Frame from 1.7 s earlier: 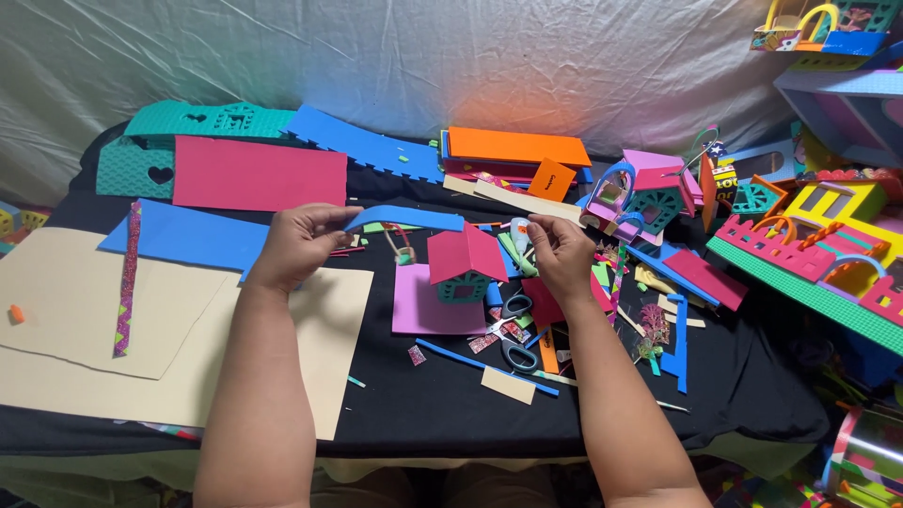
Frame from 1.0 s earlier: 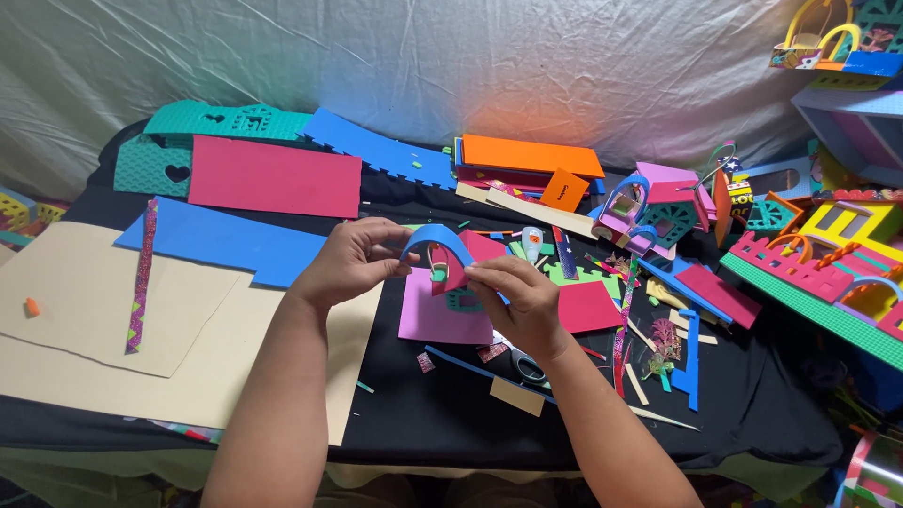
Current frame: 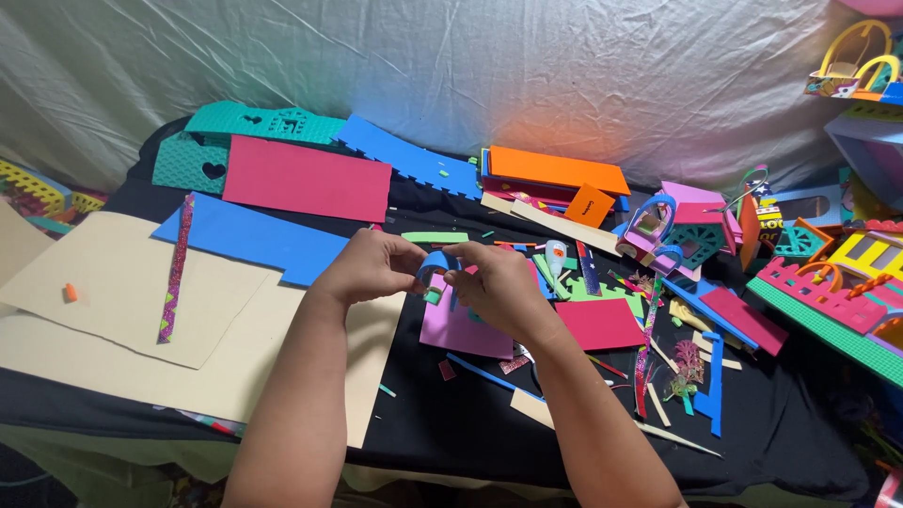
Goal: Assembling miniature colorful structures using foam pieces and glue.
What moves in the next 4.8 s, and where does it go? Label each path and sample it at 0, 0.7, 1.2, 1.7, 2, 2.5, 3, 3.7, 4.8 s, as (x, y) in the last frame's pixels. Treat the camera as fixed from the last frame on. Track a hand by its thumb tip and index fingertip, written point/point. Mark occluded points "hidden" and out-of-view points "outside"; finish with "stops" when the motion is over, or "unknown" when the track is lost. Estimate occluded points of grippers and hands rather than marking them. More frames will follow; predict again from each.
blue foam strip: (436, 258) (442, 275) (446, 275) (446, 275) (448, 274) (450, 276) (449, 275) (449, 276) (411, 225)
tiny green foam swing seat: (433, 296) (450, 306) (448, 306) (448, 306) (447, 305) (446, 306) (447, 306) (447, 306) (432, 265)
left hand: (427, 296)/(432, 270) (434, 314)/(445, 292) (436, 315)/(450, 288) (433, 310)/(448, 286) (439, 314)/(448, 291) (441, 315)/(448, 289) (437, 311)/(446, 290) (437, 311)/(446, 292) (423, 285)/(432, 256)
right hand: (452, 275)/(446, 252) (449, 289)/(454, 268) (454, 285)/(458, 268) (453, 281)/(458, 266) (453, 286)/(458, 265) (547, 214)/(549, 211) (552, 215)/(553, 216) (545, 218)/(546, 218) (487, 247)/(485, 226)

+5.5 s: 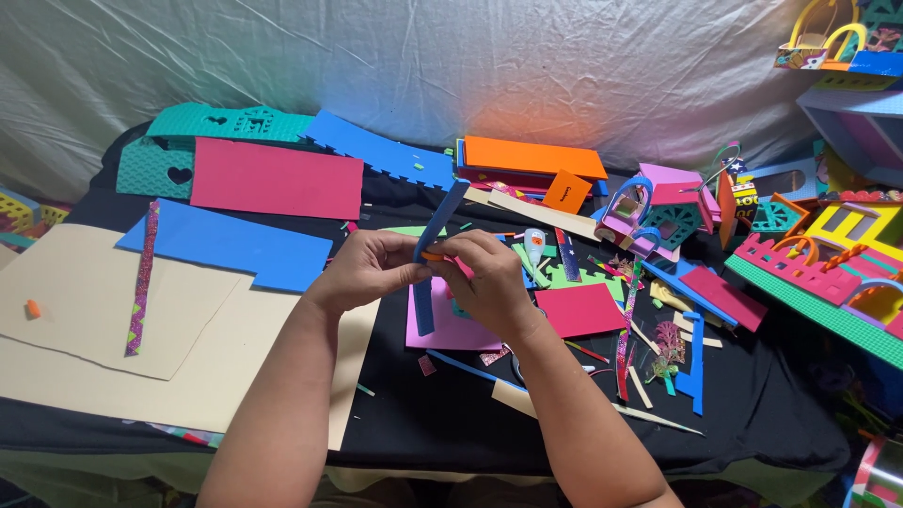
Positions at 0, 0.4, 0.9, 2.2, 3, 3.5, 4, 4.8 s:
blue foam strip: (422, 250) (424, 244) (414, 253) (412, 246) (401, 249) (387, 240) (395, 259) (373, 249)
tiny green foam swing seat: hidden hidden hidden hidden hidden (448, 248) (443, 283) (428, 270)
left hand: (437, 271)/(445, 249) (428, 257)/(442, 238) (446, 261)/(449, 246) (426, 244)/(440, 248) (432, 255)/(431, 247) (419, 235)/(417, 238) (423, 273)/(420, 264) (405, 260)/(402, 254)
right hand: (430, 257)/(430, 245) (442, 246)/(439, 234) (435, 258)/(429, 242) (459, 251)/(451, 238) (456, 252)/(453, 234) (490, 225)/(485, 216) (491, 256)/(485, 249) (541, 369)/(527, 326)

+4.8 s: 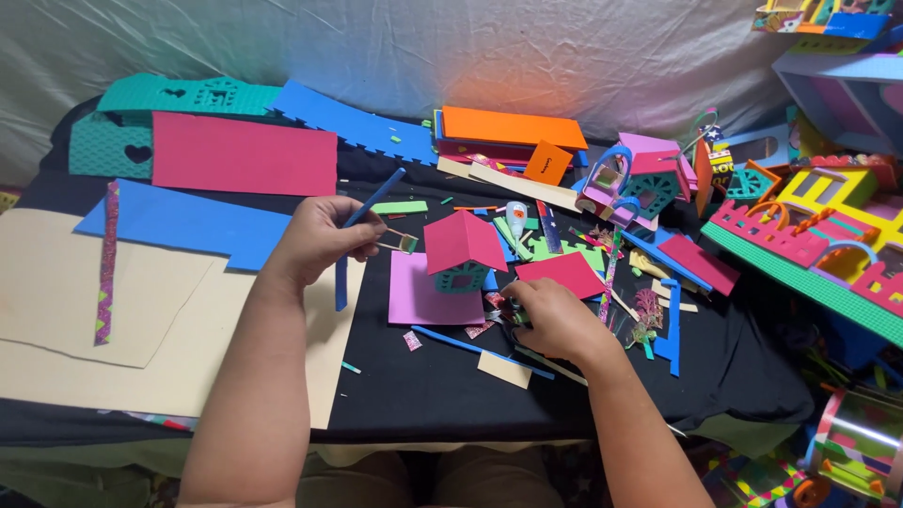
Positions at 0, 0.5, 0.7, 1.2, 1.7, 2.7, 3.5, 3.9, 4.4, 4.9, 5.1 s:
blue foam strip: (350, 223) (354, 215) (357, 217) (364, 225) (356, 236) (340, 226) (376, 244) (381, 240) stops
tiny green foam swing seat: (408, 243) (411, 231) (416, 234) (424, 247) (417, 253) (390, 219) hidden hidden (411, 240) (418, 244) (418, 244)
black-handled scissors: (511, 316) (564, 299) (553, 284) (415, 284) (404, 290) (411, 327) stops
left hand: (384, 234)/(381, 228) (385, 222)/(383, 221) (391, 223)/(387, 221) (394, 237)/(395, 231) (388, 252)/(389, 239) (380, 231)/(387, 222) (413, 255)/(412, 253) (419, 248)/(418, 249) stops
right hand: (523, 338)/(509, 296) (567, 320)/(566, 280) (528, 288)/(547, 255) (404, 282)/(405, 273) (391, 282)/(394, 275) (422, 346)/(431, 342) (417, 249)/(411, 238) (420, 247)/(417, 236) (417, 247)/(416, 229) (428, 236)/(420, 227) (429, 235)/(421, 230)

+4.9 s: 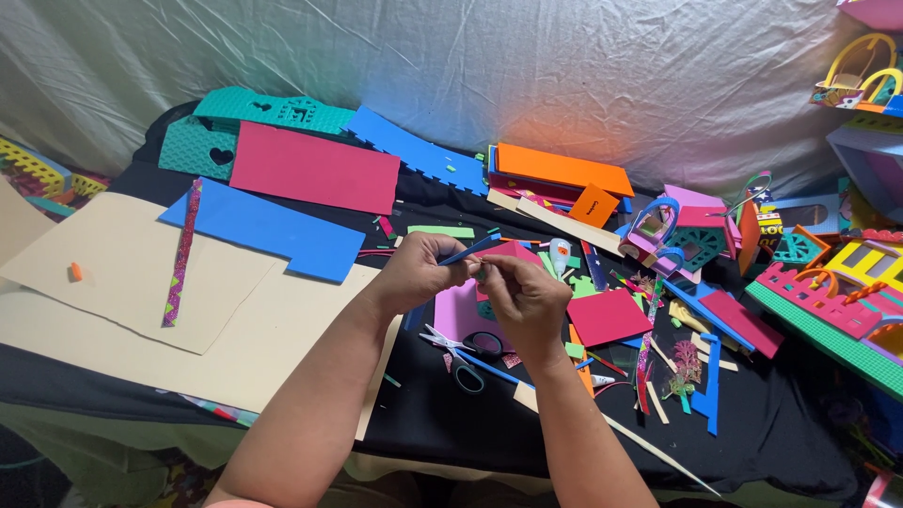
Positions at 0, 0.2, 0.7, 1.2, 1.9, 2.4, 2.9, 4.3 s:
blue foam strip: (446, 261) (447, 261) (449, 265) (447, 259) (449, 259) (449, 262) (472, 297) (458, 299)
tiny green foam swing seat: (478, 270) (479, 270) hidden hidden (478, 267) (482, 265) (467, 249) (468, 259)
left hand: (478, 270)/(481, 271) (477, 270)/(481, 271) (477, 270)/(485, 269) (484, 263)/(489, 265) (483, 269)/(485, 273) (484, 271)/(483, 273) (448, 225)/(464, 227) (466, 273)/(474, 251)

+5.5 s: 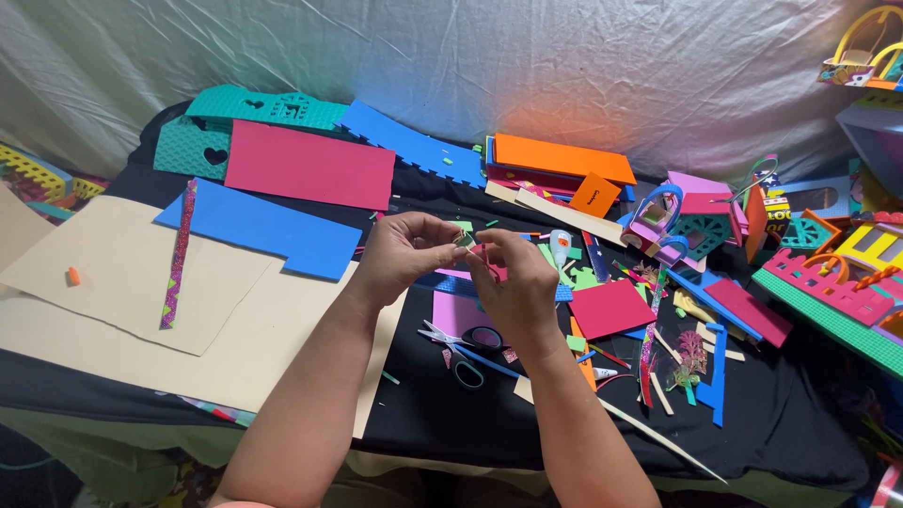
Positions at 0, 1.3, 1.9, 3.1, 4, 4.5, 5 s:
blue foam strip: (460, 286) (487, 298) (526, 275) (439, 230) (448, 240) (441, 244) (438, 248)
tiny green foam swing seat: (464, 241) (459, 225) (410, 287) hidden hidden hidden hidden
left hand: (464, 255)/(460, 233) (453, 230)/(456, 207) (418, 271)/(415, 254) (466, 236)/(469, 226) (476, 254)/(476, 226) (475, 253)/(477, 245) (475, 254)/(476, 251)
right hand: (469, 253)/(478, 234) (499, 237)/(490, 236) (524, 234)/(515, 227) (478, 265)/(480, 229) (497, 240)/(504, 243) (483, 250)/(496, 239) (494, 249)/(499, 229)

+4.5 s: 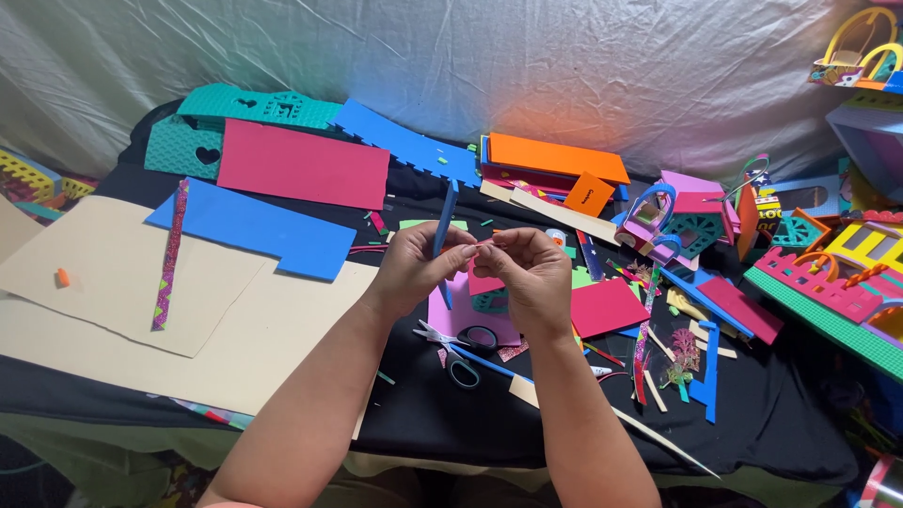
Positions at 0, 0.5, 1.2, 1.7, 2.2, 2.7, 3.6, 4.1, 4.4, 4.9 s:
blue foam strip: (439, 243) (435, 246) (434, 242) (443, 254) (429, 248) (426, 244) (435, 253) (445, 263) (450, 268) (452, 272)
black-handled scissors: (457, 349) (457, 349) (457, 349) (457, 349) (457, 349) (458, 347) (508, 323) (500, 310) (502, 320) (501, 319)
left hand: (473, 251)/(475, 243) (473, 252)/(473, 250) (469, 253)/(469, 249) (475, 262)/(477, 249) (467, 244)/(471, 241) (461, 239)/(464, 239) (474, 257)/(476, 253) (485, 272)/(490, 269) (486, 280)/(491, 277) (490, 288)/(492, 286)
right hand: (481, 248)/(493, 237) (492, 247)/(497, 227) (488, 253)/(493, 224) (480, 254)/(487, 230) (552, 241)/(551, 225) (499, 353)/(494, 344) (515, 340)/(505, 302) (499, 327)/(499, 288) (489, 338)/(504, 300) (485, 341)/(503, 306)

